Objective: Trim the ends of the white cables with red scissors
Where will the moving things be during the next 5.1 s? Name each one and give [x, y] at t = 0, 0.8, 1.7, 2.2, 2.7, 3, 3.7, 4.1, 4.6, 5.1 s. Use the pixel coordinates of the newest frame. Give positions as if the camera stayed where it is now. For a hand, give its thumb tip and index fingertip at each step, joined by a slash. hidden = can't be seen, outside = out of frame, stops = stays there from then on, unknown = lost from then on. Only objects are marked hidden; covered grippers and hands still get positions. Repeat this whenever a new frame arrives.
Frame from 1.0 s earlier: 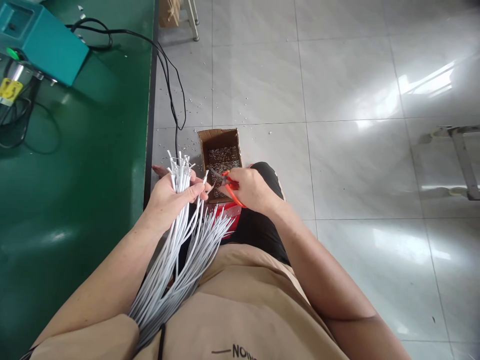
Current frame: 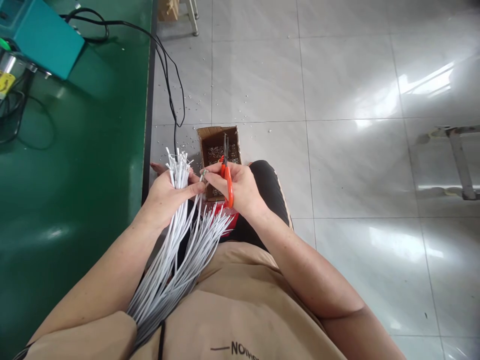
red-handled scissors: [227, 172] [231, 172] [219, 186] [221, 185] [232, 173] [232, 174] [225, 178] [243, 163] [231, 170] [226, 176]
left hand: [210, 185]/[195, 175] [209, 186]/[206, 179] [209, 182]/[197, 178] [210, 184]/[200, 181] [208, 185]/[198, 179] [208, 187]/[198, 180] [210, 185]/[194, 177] [204, 183]/[204, 176] [209, 185]/[203, 181] [208, 185]/[206, 177]
right hand: [205, 173]/[204, 175] [211, 170]/[211, 178] [217, 188]/[224, 191] [221, 187]/[227, 192] [209, 174]/[206, 175] [208, 175]/[207, 175] [207, 176]/[207, 178] [226, 158]/[224, 162] [209, 168]/[207, 171] [206, 175]/[212, 183]

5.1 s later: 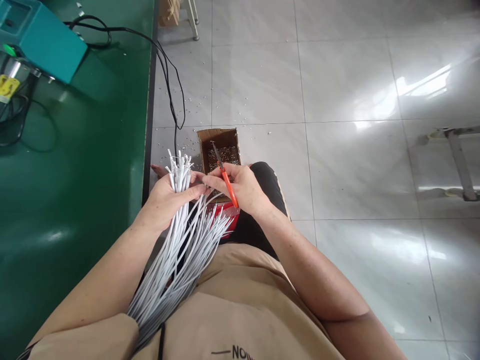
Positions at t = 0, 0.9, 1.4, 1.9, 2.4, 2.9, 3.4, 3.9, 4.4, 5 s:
red-handled scissors: [225, 177] [220, 188] [226, 176] [231, 176] [223, 182] [224, 186] [226, 187] [227, 166] [228, 170] [227, 173]
left hand: [207, 186]/[205, 179] [207, 187]/[198, 182] [207, 189]/[198, 183] [208, 188]/[196, 181] [209, 185]/[202, 173] [209, 186]/[204, 171] [208, 188]/[203, 174] [208, 187]/[207, 180] [204, 182]/[195, 179] [205, 181]/[197, 173]
right hand: [205, 177]/[211, 184] [215, 190]/[226, 196] [207, 178]/[207, 179] [211, 175]/[213, 178] [221, 181]/[225, 188] [224, 184]/[231, 189] [225, 185]/[234, 192] [204, 162]/[205, 168] [202, 166]/[210, 178] [209, 170]/[206, 172]

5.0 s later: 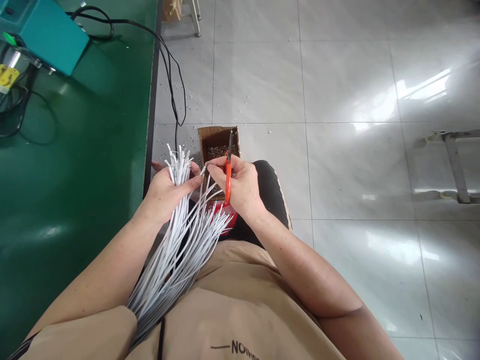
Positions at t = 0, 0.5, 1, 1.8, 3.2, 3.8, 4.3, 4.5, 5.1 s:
red-handled scissors: [229, 170] [226, 173] [226, 173] [219, 176] [228, 166] [224, 170] [236, 165] [231, 176] [234, 172]
right hand: [212, 166]/[208, 168] [222, 172]/[225, 177] [228, 168]/[234, 178] [212, 177]/[224, 184] [205, 166]/[213, 174] [202, 167]/[202, 170] [223, 158]/[219, 160] [217, 161]/[212, 164] [223, 171]/[218, 171]

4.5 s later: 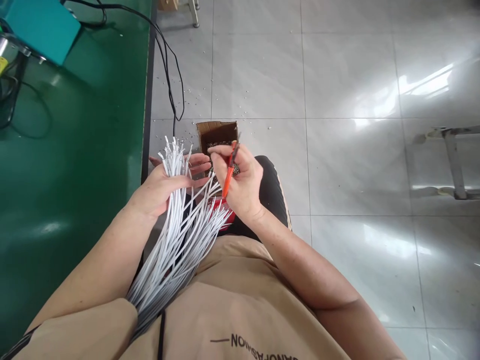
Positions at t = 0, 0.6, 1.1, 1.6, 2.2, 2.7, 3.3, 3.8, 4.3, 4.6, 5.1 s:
red-handled scissors: [230, 170] [234, 167] [226, 170] [220, 181] [221, 181] [229, 168] [227, 168] [230, 164] [226, 167] [227, 174] [219, 178]
left hand: [201, 180]/[205, 159] [209, 185]/[205, 169] [209, 184]/[201, 168] [209, 178]/[198, 170] [210, 177]/[198, 170] [208, 178]/[197, 168] [209, 178]/[199, 165] [206, 176]/[200, 171] [207, 179]/[205, 173] [205, 174]/[200, 172] [209, 178]/[191, 172]
right hand: [216, 155]/[211, 158] [222, 166]/[217, 166] [205, 177]/[207, 181] [215, 184]/[224, 189] [217, 184]/[226, 188] [212, 170]/[206, 173] [209, 170]/[207, 173] [207, 161]/[206, 170] [200, 163]/[208, 176] [211, 176]/[228, 184] [212, 180]/[222, 186]

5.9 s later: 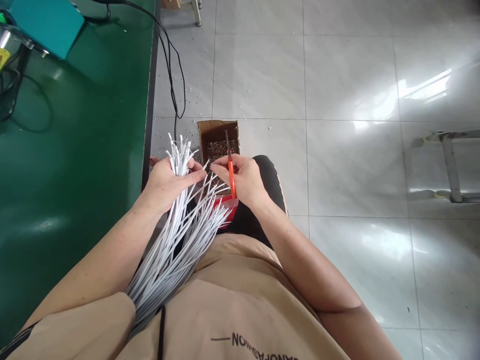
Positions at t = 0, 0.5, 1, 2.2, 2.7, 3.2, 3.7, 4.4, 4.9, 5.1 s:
red-handled scissors: [230, 166] [230, 165] [228, 165] [223, 175] [229, 163] [223, 167] [227, 162] [216, 167] [221, 159] [224, 163]
left hand: [210, 172]/[195, 170] [207, 173]/[197, 170] [206, 170]/[194, 167] [205, 168]/[194, 164] [206, 169]/[198, 166] [206, 172]/[189, 171] [203, 167]/[186, 166] [202, 167]/[184, 167] [202, 169]/[188, 168] [201, 180]/[203, 168]
right hand: [215, 167]/[215, 172] [209, 165]/[208, 165] [208, 164]/[216, 172] [220, 176]/[227, 183] [208, 163]/[207, 167] [205, 164]/[210, 172] [206, 154]/[202, 157] [217, 164]/[219, 170] [199, 155]/[202, 164] [207, 162]/[211, 171]

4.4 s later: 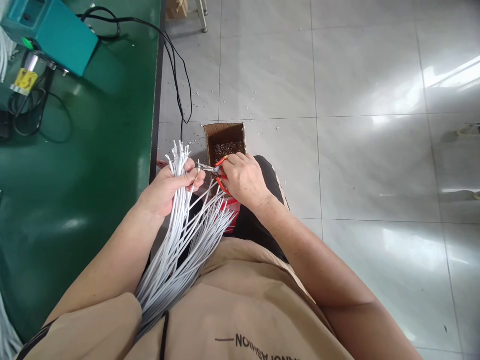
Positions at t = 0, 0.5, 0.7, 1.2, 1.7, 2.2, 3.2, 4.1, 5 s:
red-handled scissors: [220, 171] [223, 163] [228, 167] [222, 176] [220, 180] [217, 184] [225, 171] [224, 174] [222, 182]
left hand: [204, 172]/[187, 172] [205, 173]/[191, 173] [204, 185]/[206, 173] [204, 184]/[198, 172] [204, 185]/[194, 170] [205, 184]/[195, 170] [208, 182]/[195, 171] [207, 184]/[207, 166] [204, 183]/[205, 167]
right hand: [220, 168]/[223, 173] [200, 160]/[205, 169] [210, 167]/[214, 175] [207, 174]/[203, 175] [215, 181]/[221, 187] [214, 186]/[223, 191] [208, 175]/[204, 174] [208, 174]/[207, 176] [223, 181]/[226, 185]

